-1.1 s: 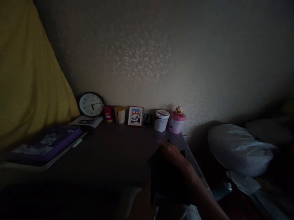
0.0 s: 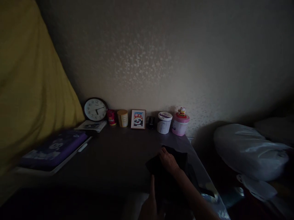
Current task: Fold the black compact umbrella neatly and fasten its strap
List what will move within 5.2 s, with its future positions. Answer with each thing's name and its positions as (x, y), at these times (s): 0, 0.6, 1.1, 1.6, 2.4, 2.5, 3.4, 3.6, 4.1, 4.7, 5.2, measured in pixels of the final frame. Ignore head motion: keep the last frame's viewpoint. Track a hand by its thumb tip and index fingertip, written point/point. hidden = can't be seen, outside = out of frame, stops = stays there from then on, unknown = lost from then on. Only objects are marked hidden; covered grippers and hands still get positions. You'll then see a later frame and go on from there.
black compact umbrella: (167, 174) (168, 175) (170, 175) (171, 178) (174, 175) (174, 174) (170, 172) stops
left hand: (165, 200)/(153, 178) (160, 205)/(160, 178) (164, 210)/(161, 180) (160, 207)/(158, 180) (160, 203)/(158, 178) (162, 200)/(158, 176) (164, 201)/(158, 175) (165, 200)/(159, 174) (159, 201)/(155, 173) (159, 204)/(164, 175) (160, 205)/(163, 175)
right hand: (160, 154)/(158, 153) (162, 161)/(161, 162) (166, 170)/(163, 169) (164, 156)/(162, 155) (186, 151)/(184, 148) (190, 156)/(190, 154) (173, 154)/(173, 151) (167, 152)/(168, 150) (160, 155)/(163, 151) (159, 156)/(161, 150) (170, 164)/(167, 162)

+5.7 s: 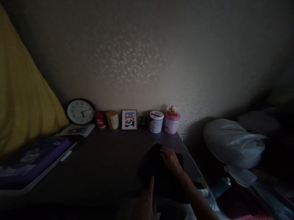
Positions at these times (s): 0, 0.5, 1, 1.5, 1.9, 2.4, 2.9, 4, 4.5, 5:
right hand: (162, 154)/(159, 151) (154, 154)/(153, 155) (176, 149)/(175, 146) (178, 172)/(181, 171) (181, 169)/(180, 173) (166, 153)/(165, 156) (155, 152)/(153, 156) (161, 162)/(158, 162) (161, 148)/(159, 144) (156, 151)/(154, 149)

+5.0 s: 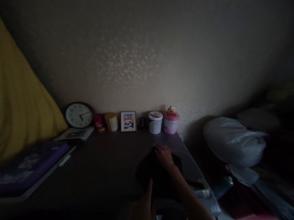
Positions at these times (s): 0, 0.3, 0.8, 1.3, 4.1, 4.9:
right hand: (156, 152)/(153, 150) (155, 157)/(153, 156) (183, 166)/(182, 164) (179, 170)/(178, 169) (155, 161)/(151, 158) (161, 149)/(160, 145)

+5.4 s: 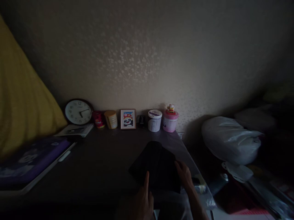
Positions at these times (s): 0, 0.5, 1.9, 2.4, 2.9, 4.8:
left hand: (148, 192)/(149, 174) (148, 193)/(149, 173) (150, 196)/(147, 184) unknown
right hand: (176, 162)/(174, 161) (174, 163)/(174, 161) (156, 148)/(157, 145) (149, 149)/(150, 146) (147, 150)/(149, 146) (167, 147)/(165, 144)

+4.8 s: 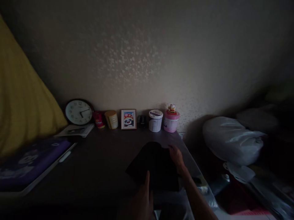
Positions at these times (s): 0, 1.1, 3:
right hand: (169, 147)/(167, 145) (177, 158)/(176, 156) (145, 154)/(149, 147)

